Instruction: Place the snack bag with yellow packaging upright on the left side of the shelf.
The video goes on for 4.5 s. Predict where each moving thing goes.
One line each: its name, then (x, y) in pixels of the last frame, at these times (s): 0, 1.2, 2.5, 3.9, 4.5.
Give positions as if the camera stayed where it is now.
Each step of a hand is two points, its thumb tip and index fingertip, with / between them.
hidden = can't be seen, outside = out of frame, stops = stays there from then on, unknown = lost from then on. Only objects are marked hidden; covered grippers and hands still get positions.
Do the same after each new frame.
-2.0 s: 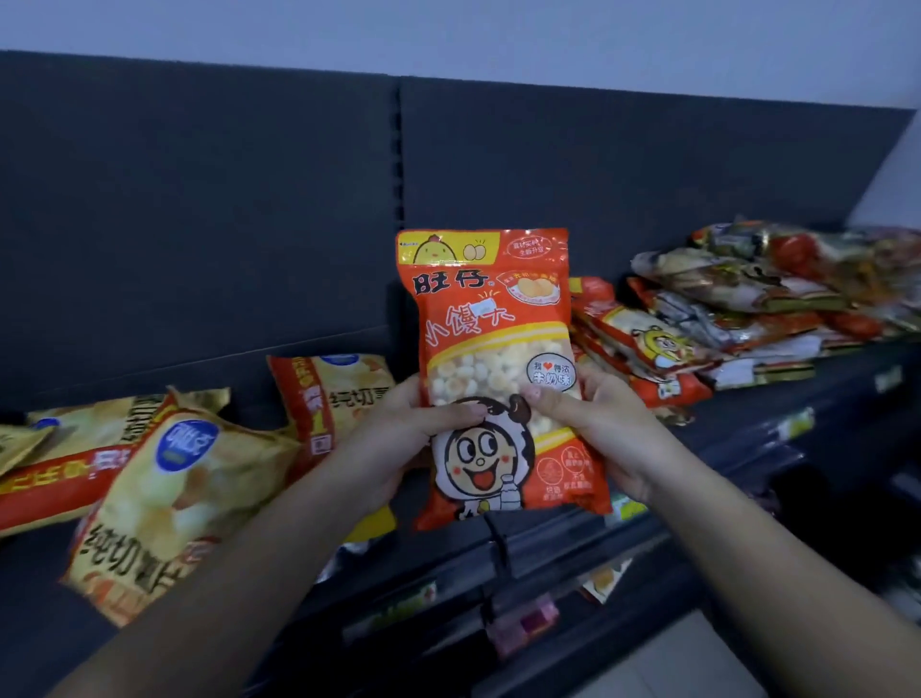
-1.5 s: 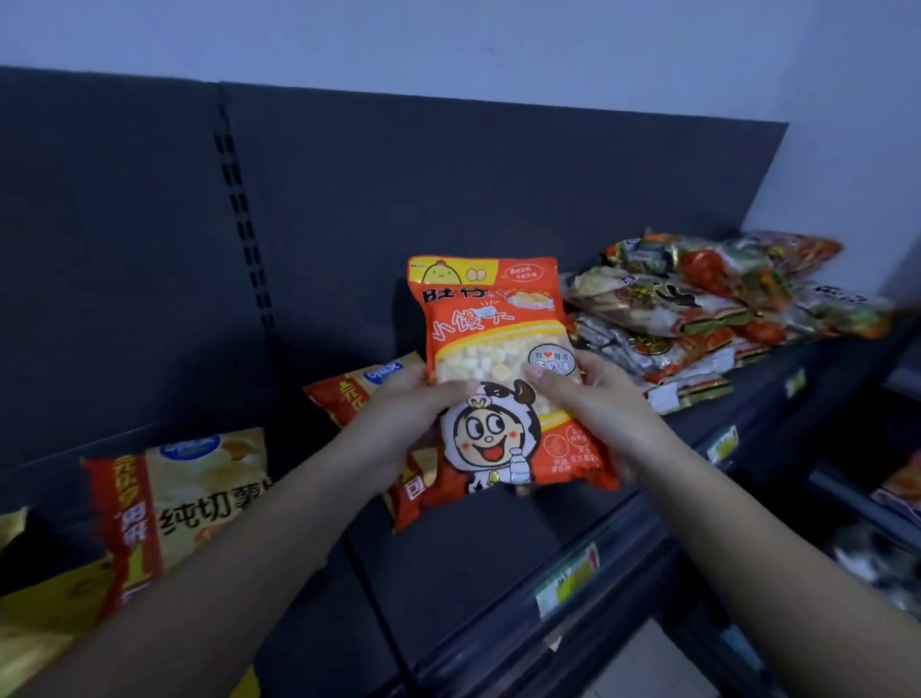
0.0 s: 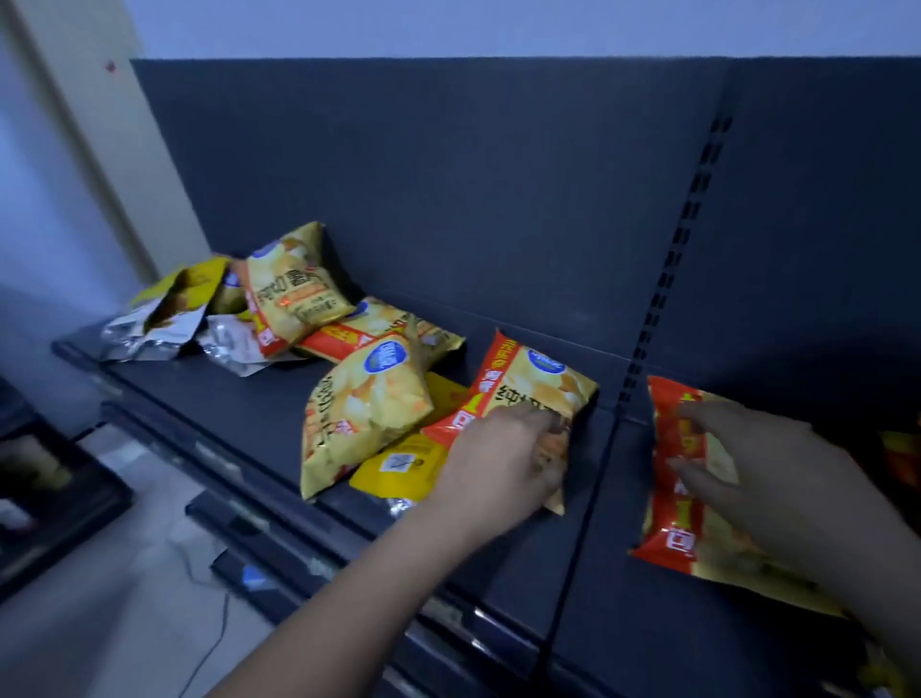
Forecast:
yellow and red chip bag: (292, 288) (240, 274) (375, 252) (703, 532) (715, 542)
yellow and red chip bag: (521, 399) (521, 399) (521, 399) (521, 399) (543, 412)
left hand: (566, 457)/(561, 419) (190, 367)/(193, 350) (399, 334)/(380, 224) (611, 539)/(669, 467) (491, 442)/(501, 359)
right hand: (654, 447)/(651, 383) (282, 307)/(304, 263) (410, 342)/(468, 264) (713, 614)/(868, 505) (496, 467)/(543, 384)

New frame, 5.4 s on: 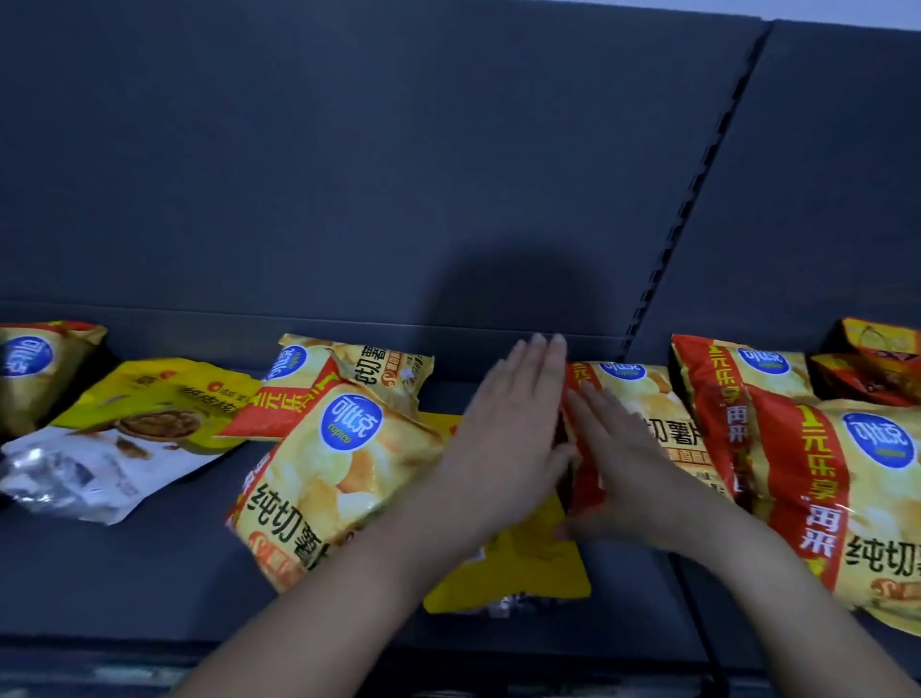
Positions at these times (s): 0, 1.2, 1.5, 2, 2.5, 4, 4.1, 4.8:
yellow and red chip bag: (645, 432) (598, 410) (589, 406) stops
yellow and red chip bag: (331, 482) (565, 415) (699, 497) (687, 497) stops
yellow and red chip bag: (338, 379) (338, 379) (338, 379) (338, 379) (339, 399) (676, 359) (651, 358) hidden
pair of yellow walnut pouches: (129, 436) (129, 436) (129, 436) (129, 436) (129, 436) (129, 436) (129, 436) (152, 434)
left hand: (578, 429)/(558, 318) (541, 532)/(493, 376) (678, 589)/(649, 452) (634, 542)/(626, 451) (277, 449)/(249, 374) (611, 373)/(574, 358) (548, 372)/(515, 357) outside
right hand: (541, 529)/(564, 376) (607, 426)/(624, 386) (725, 494)/(793, 438) (689, 454)/(721, 397) (382, 462)/(384, 363) (743, 379)/(719, 300) (684, 365)/(657, 290) (149, 421)/(140, 368)

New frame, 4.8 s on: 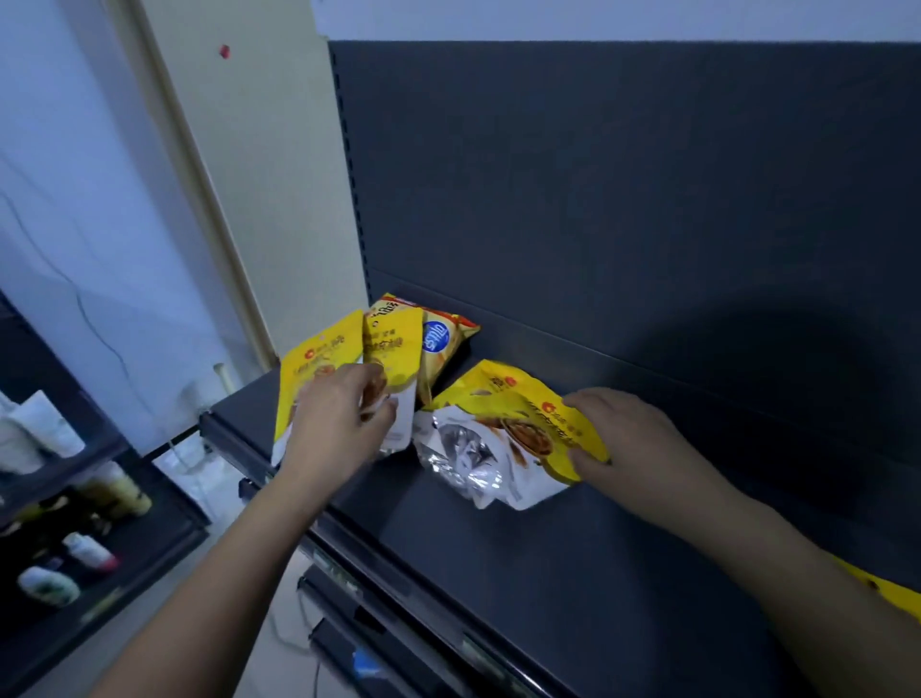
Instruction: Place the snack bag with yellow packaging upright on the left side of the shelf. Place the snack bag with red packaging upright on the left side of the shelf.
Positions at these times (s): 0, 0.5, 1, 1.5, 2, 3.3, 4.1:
yellow and red chip bag: (435, 334) (432, 337) (438, 327) (554, 294) outside hidden hidden
pair of yellow walnut pouches: (350, 377) (361, 402) (393, 414) (393, 414) (393, 414) (393, 414) (385, 427)
pair of yellow walnut pouches: (507, 435) (517, 435) (517, 435) (517, 435) (517, 435) (517, 435) (533, 441)
left hand: (398, 396)/(381, 379) (377, 312)/(360, 317) (390, 300)/(390, 315) (506, 270)/(516, 294) outside outside/(875, 440) (350, 420)/(354, 393)
right hand: (561, 444)/(554, 389) (421, 393)/(443, 331) (423, 371)/(452, 308) (598, 345)/(605, 248) outside outside (453, 438)/(464, 385)

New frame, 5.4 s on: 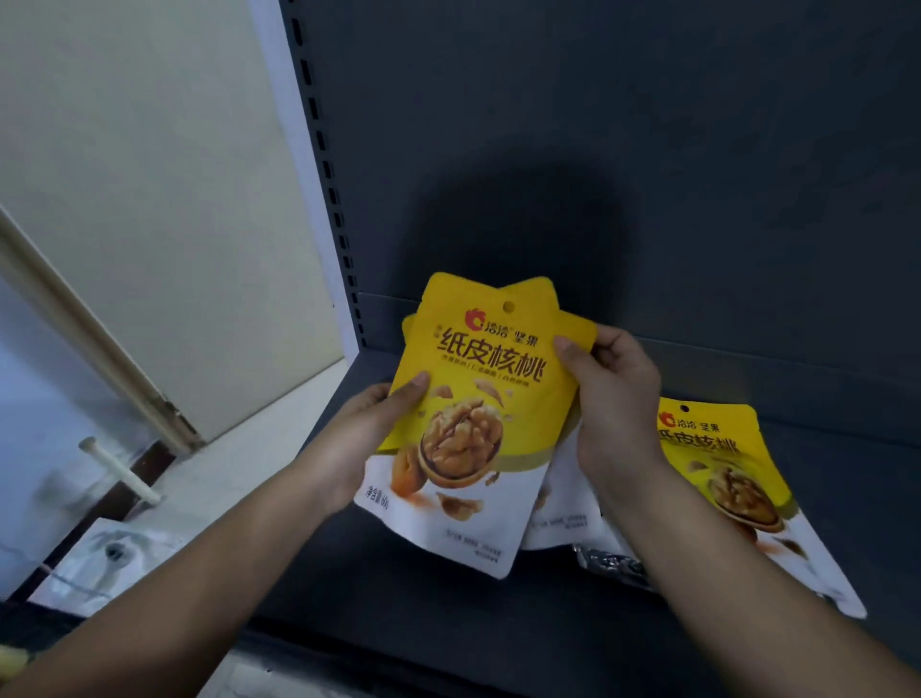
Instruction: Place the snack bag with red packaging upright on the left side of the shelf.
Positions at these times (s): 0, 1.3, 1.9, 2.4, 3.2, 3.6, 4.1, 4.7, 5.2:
pair of yellow walnut pouches: (482, 417) (534, 355) (505, 327) (518, 267) stops
pair of yellow walnut pouches: (727, 496) (727, 496) (727, 496) (715, 520) (748, 559) (717, 492) (560, 462) (491, 393) (499, 327)
left hand: (431, 376)/(434, 392) (504, 435)/(474, 356) (483, 402)/(460, 337) (596, 466)/(582, 446) (732, 559)/(696, 481) (674, 517)/(646, 424) (558, 564)/(502, 430) (462, 483)/(434, 392) (687, 579)/(674, 521)
right hand: (555, 338)/(566, 330) (537, 424)/(572, 367) (521, 411)/(549, 368) (762, 479)/(788, 456) (784, 517)/(794, 509) (773, 481)/(813, 413) (576, 545)/(619, 453) (503, 483)/(553, 392) (900, 645)/(915, 535)

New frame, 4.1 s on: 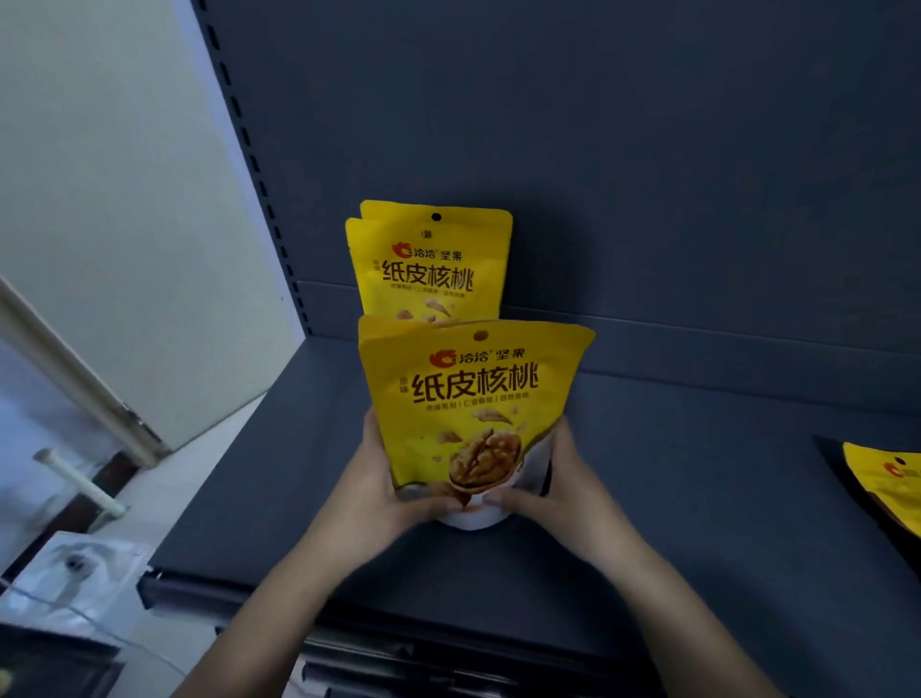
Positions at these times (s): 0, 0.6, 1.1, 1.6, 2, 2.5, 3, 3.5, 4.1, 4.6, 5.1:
pair of yellow walnut pouches: (468, 417) (412, 364) (420, 318) stops
single yellow walnut pouch: (888, 482) (888, 482) (888, 482) outside outside (889, 396) (559, 435) (398, 400) (385, 415) stops
left hand: (465, 507)/(418, 393) (388, 446)/(365, 368) (581, 514)/(573, 466) (817, 560)/(902, 525) (899, 494)/outside (822, 422)/(725, 281) (483, 468)/(492, 441) (361, 457)/(364, 419) (393, 573)/(374, 535) (689, 669)/(730, 589) outside
right hand: (484, 491)/(520, 407) (427, 444)/(474, 363) (766, 561)/(776, 466) outside outside (855, 464)/(859, 443) (555, 501)/(559, 472) (421, 458)/(425, 427) (547, 525)/(549, 475) outside outside

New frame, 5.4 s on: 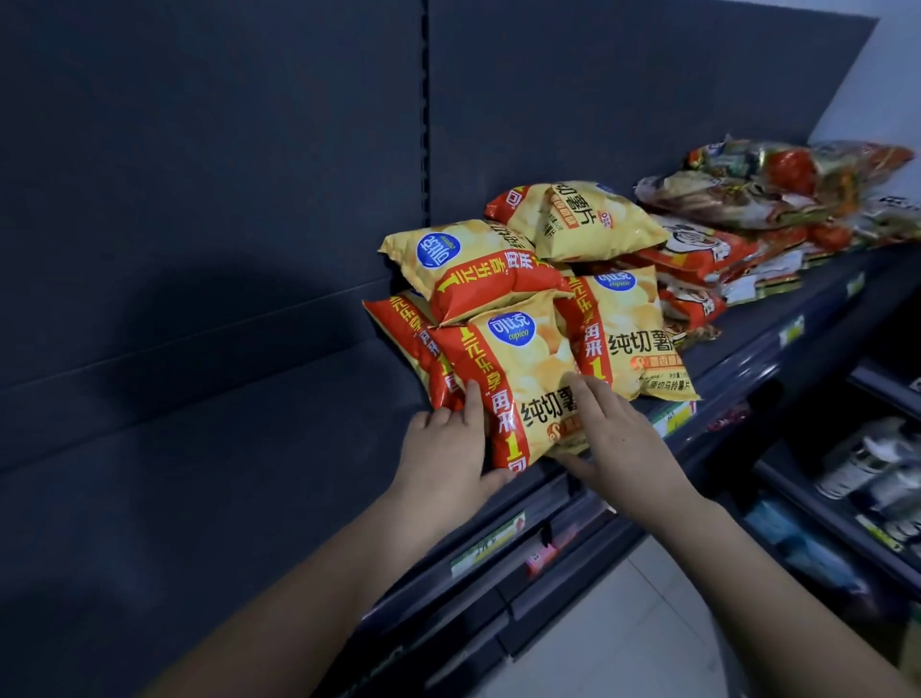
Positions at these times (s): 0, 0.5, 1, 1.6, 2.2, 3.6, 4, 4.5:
yellow and red chip bag: (515, 381) (518, 378) (499, 380) (219, 500) (60, 465) (7, 425) stops
left hand: (520, 458)/(475, 361) (521, 438)/(477, 341) (474, 471)/(455, 360) (128, 681)/outside outside outside (198, 559)/(226, 508) (454, 424)/(414, 359)
right hand: (549, 450)/(566, 362) (535, 444)/(566, 326) (510, 458)/(529, 342) (216, 642)/(185, 489) (104, 538)/(17, 467) (82, 545)/(106, 440) (372, 556)/(371, 518) (525, 455)/(545, 400)

